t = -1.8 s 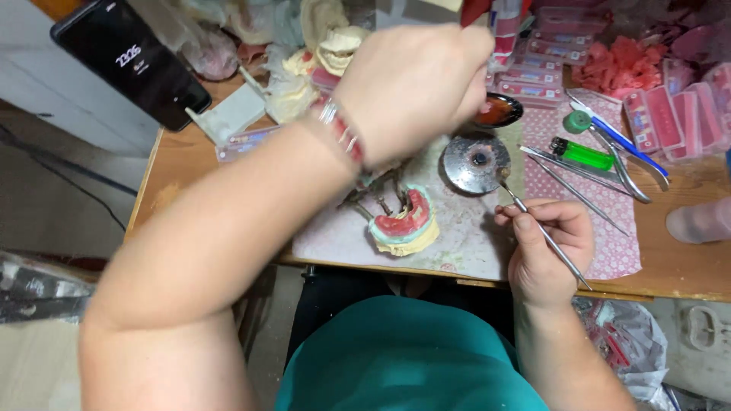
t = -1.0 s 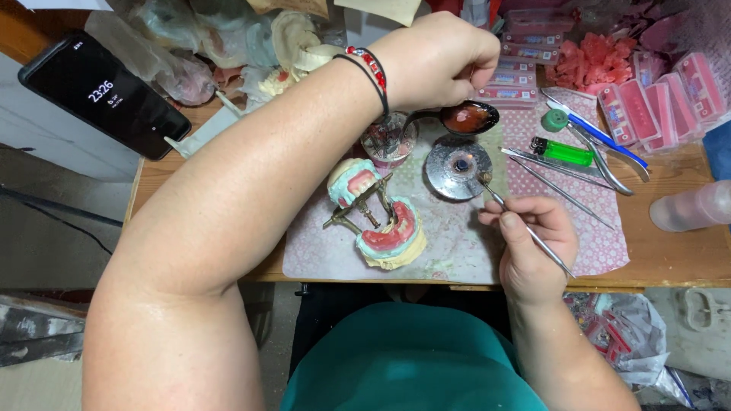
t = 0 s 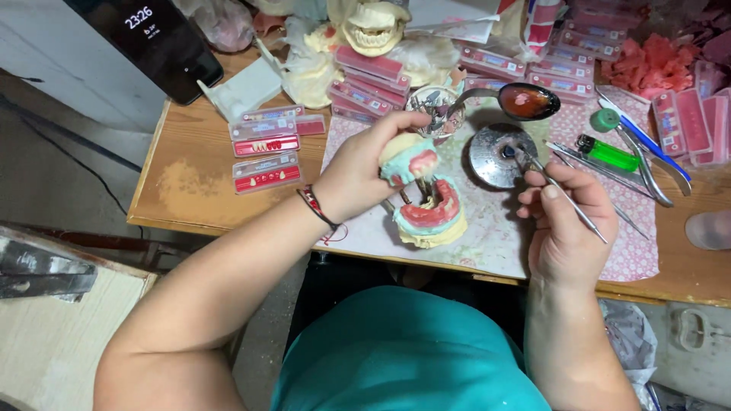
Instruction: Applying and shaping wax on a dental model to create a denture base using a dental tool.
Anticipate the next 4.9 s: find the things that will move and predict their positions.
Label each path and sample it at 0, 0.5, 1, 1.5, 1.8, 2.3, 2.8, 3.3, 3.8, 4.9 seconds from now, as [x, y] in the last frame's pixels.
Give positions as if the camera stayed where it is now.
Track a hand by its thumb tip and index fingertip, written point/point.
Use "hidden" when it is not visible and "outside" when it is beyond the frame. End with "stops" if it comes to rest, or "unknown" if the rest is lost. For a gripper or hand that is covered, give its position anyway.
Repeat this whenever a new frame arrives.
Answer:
metal wax carving tool: [560, 194] [571, 192] [571, 194] [570, 194] [574, 208] [516, 255] [514, 256] [517, 263] [531, 265] [614, 178]
left hand: [417, 182]/[427, 123] [422, 175]/[412, 140] [414, 167]/[406, 138] [408, 167]/[398, 139] [408, 167]/[397, 138] [407, 168]/[398, 140] [407, 169]/[397, 139] [408, 170]/[398, 141] [408, 170]/[398, 142] [407, 164]/[386, 133]
right hand: [545, 188]/[553, 169] [572, 184]/[560, 169] [574, 187]/[563, 175] [573, 187]/[563, 177] [580, 207]/[567, 191] [522, 264]/[503, 246] [522, 266]/[504, 246] [523, 267]/[503, 251] [540, 268]/[513, 254] [627, 173]/[604, 164]

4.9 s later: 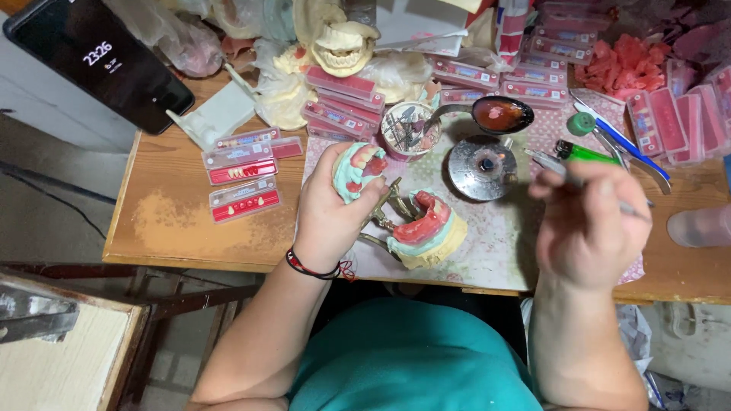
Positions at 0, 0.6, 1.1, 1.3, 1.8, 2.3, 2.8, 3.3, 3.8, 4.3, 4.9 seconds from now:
metal wax carving tool: [588, 188] [500, 267] [502, 271] [511, 274] [499, 271] [496, 277] [525, 268] [533, 259] [545, 254] [595, 156] [569, 182]
left hand: [382, 182]/[360, 151] [378, 183]/[359, 151] [380, 182]/[363, 153] [379, 182]/[361, 151] [380, 183]/[362, 153] [380, 184]/[362, 152] [380, 185]/[362, 153] [378, 184]/[363, 153] [380, 184]/[366, 155] [387, 186]/[374, 150] [395, 180]/[393, 143]
right hand: [600, 183]/[578, 173] [503, 274]/[489, 260] [502, 272]/[488, 263] [511, 274]/[494, 264] [500, 274]/[482, 261] [499, 282]/[481, 267] [517, 264]/[498, 258] [510, 249]/[494, 254] [524, 242]/[506, 247] [596, 146]/[590, 141] [561, 242]/[566, 166]

